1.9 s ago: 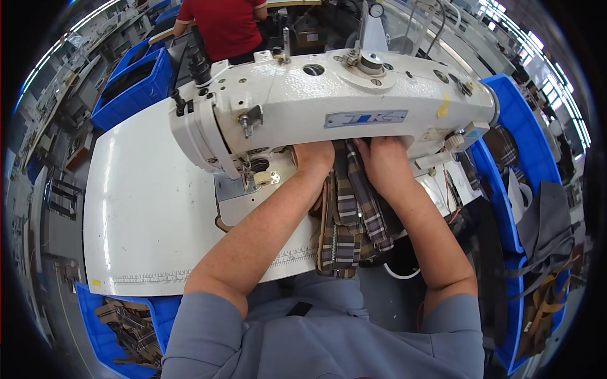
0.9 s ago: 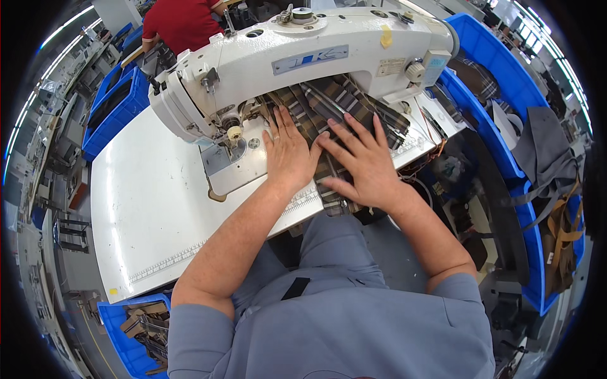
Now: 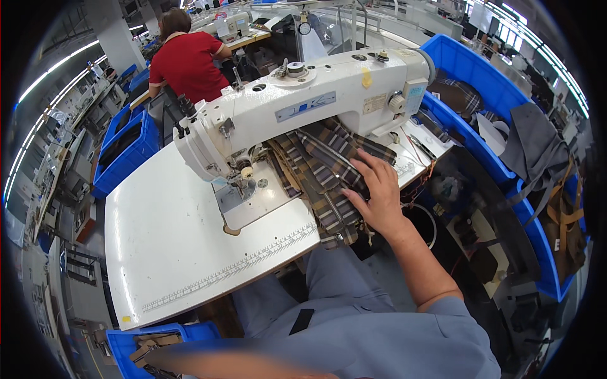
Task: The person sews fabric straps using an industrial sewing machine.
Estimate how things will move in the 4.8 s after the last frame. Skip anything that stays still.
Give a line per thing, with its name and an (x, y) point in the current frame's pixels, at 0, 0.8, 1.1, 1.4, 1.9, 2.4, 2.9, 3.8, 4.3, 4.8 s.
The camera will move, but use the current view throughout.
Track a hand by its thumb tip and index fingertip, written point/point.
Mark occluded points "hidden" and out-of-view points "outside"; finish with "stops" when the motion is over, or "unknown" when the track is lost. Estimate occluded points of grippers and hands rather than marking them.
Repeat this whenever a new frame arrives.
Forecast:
plaid zipper strap: (327, 156) (326, 159) (299, 238) (250, 261) (256, 247) (259, 248) (259, 246) (241, 208) (223, 179) (203, 174)
left hand: outside (290, 263)/(299, 262) (262, 219)/(304, 212) (226, 225)/(210, 198) (243, 212)/(216, 186) (259, 229)/(243, 198) (256, 223)/(240, 194) (257, 222)/(243, 196) (249, 213)/(244, 196) (228, 194)/(234, 185)
right hand: (348, 193)/(352, 166) (355, 170)/(364, 165) (317, 252)/(327, 245) (306, 297)/(323, 289) (257, 225)/(248, 206) (268, 227)/(255, 200) (265, 224)/(254, 197) (263, 224)/(253, 196) (262, 219)/(254, 194) (262, 214)/(255, 196)

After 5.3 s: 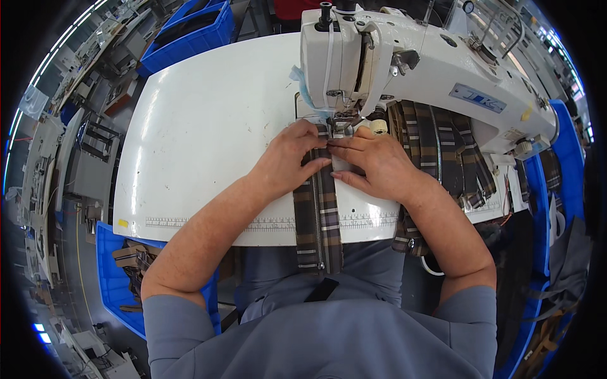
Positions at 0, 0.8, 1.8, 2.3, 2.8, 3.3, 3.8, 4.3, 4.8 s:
plaid zipper strap: (316, 201) (324, 201) (318, 135) (303, 96) (294, 90) (186, 127) (175, 133) stops
plaid zipper strap: hidden hidden hidden hidden hidden (428, 154) (397, 201) (316, 195) (321, 209)
left hand: (322, 163)/(323, 144) (331, 186)/(329, 140) (332, 183)/(328, 144) (322, 144)/(329, 133) (319, 131)/(321, 125) (199, 162)/(198, 156) (260, 173)/(269, 161) (325, 177)/(313, 120) (323, 183)/(319, 144)
right hand: (341, 178)/(336, 154) (342, 176)/(340, 147) (342, 173)/(341, 144) (343, 170)/(343, 146) (347, 156)/(351, 147) (423, 138)/(450, 116) (402, 188)/(410, 175) (346, 208)/(347, 196) (337, 179)/(340, 154)

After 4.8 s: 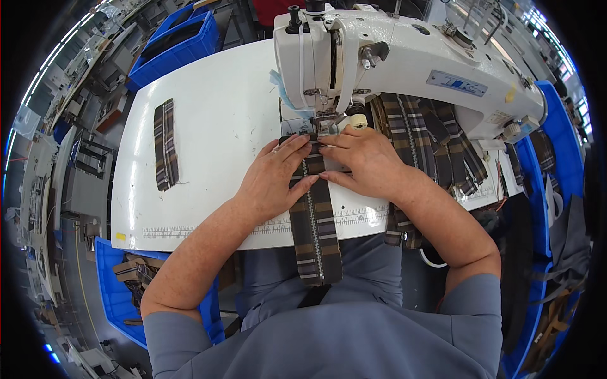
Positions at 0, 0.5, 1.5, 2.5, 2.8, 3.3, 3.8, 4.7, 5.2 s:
plaid zipper strap: (312, 208) (313, 202) (303, 134) (261, 116) (226, 169) (295, 203) (309, 198) (308, 159) (298, 120)
left hand: (313, 182)/(306, 145) (313, 173)/(312, 137) (316, 176)/(314, 144) (290, 152)/(280, 140) (222, 217)/(225, 191) (308, 225)/(308, 194) (321, 210)/(304, 139) (322, 200)/(315, 153) (312, 168)/(312, 149)
right hand: (326, 177)/(327, 152) (328, 173)/(328, 144) (329, 172)/(327, 143) (333, 158)/(333, 145) (333, 156)/(333, 144) (328, 171)/(323, 154) stops

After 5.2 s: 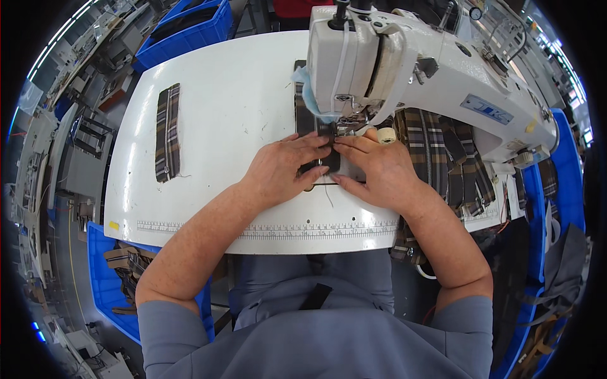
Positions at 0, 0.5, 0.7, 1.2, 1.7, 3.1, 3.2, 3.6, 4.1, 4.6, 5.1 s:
plaid zipper strap: (314, 121) (301, 88) (302, 86) (234, 105) (170, 130) (164, 137) stops
plaid zipper strap: hidden hidden hidden hidden hidden (325, 215) (325, 213) (325, 195) (319, 152) (311, 108) (265, 95)
left hand: (322, 173)/(324, 152) (312, 122)/(301, 100) (301, 115)/(286, 96) (257, 107)/(252, 99) (162, 153)/(143, 136) (322, 183)/(326, 146) (323, 181)/(326, 145) (323, 185)/(325, 148) (325, 193)/(328, 150) (319, 162)/(324, 142) (311, 133)/(318, 126)
right hand: (337, 178)/(342, 150) (343, 171)/(347, 153) (349, 160)/(354, 151) (415, 136)/(435, 115) (422, 120)/(442, 98) (339, 179)/(341, 151) (339, 178)/(341, 150) (339, 180)/(341, 149) (341, 179)/(341, 148) (340, 178)/(343, 148) (343, 172)/(344, 151)

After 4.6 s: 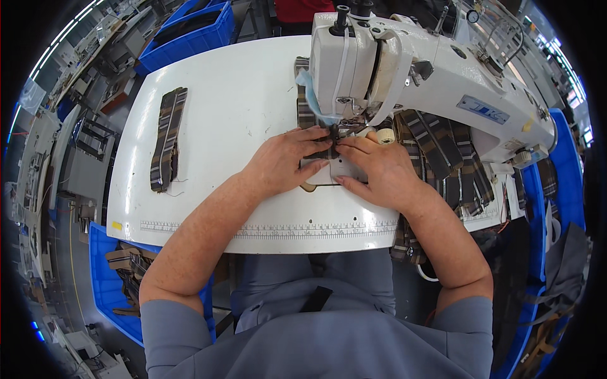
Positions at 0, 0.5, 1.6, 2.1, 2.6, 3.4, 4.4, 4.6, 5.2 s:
plaid zipper strap: (313, 112) (268, 98) (322, 204) (322, 181) (319, 143) (303, 94) (178, 137) stops
plaid zipper strap: hidden hidden hidden hidden hidden hidden (442, 137) (378, 179) (322, 221)
left hand: (321, 165)/(326, 145) (314, 136)/(320, 130) (327, 189)/(328, 144) (330, 197)/(328, 150) (324, 184)/(328, 164) (313, 144)/(319, 135) (284, 199)/(287, 171) (372, 178)/(343, 140) (331, 174)/(327, 139)
right hand: (342, 180)/(344, 151) (344, 175)/(346, 154) (342, 179)/(344, 153) (339, 182)/(344, 153) (341, 181)/(342, 151) (391, 138)/(400, 133) (437, 161)/(442, 163) (378, 246)/(383, 247) (344, 184)/(349, 164)

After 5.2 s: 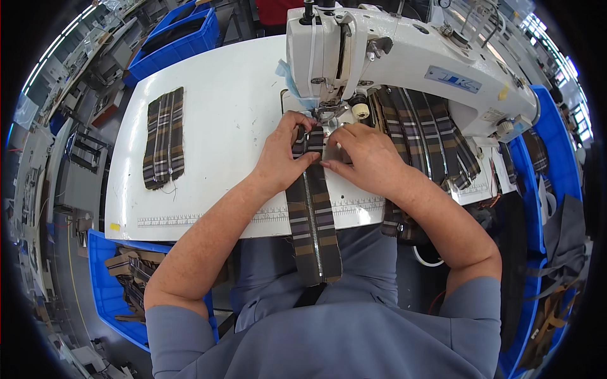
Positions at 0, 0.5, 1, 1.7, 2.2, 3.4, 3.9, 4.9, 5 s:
plaid zipper strap: (312, 204) (298, 201) (312, 199) (308, 151) (300, 112) (259, 209) (311, 200) (311, 166) (310, 157)
left hand: (318, 158)/(311, 125) (310, 175)/(308, 142) (315, 162)/(315, 133) (314, 162)/(314, 136) (314, 160)/(314, 138) (227, 218)/(247, 199) (312, 208)/(309, 135) (316, 195)/(311, 135) (316, 193)/(311, 136)
right hand: (330, 166)/(334, 146) (323, 175)/(323, 146) (331, 164)/(328, 136) (327, 168)/(326, 135) (328, 167)/(327, 136) (330, 154)/(329, 138) (323, 174)/(322, 144) (327, 166)/(325, 136) (327, 166)/(326, 136)

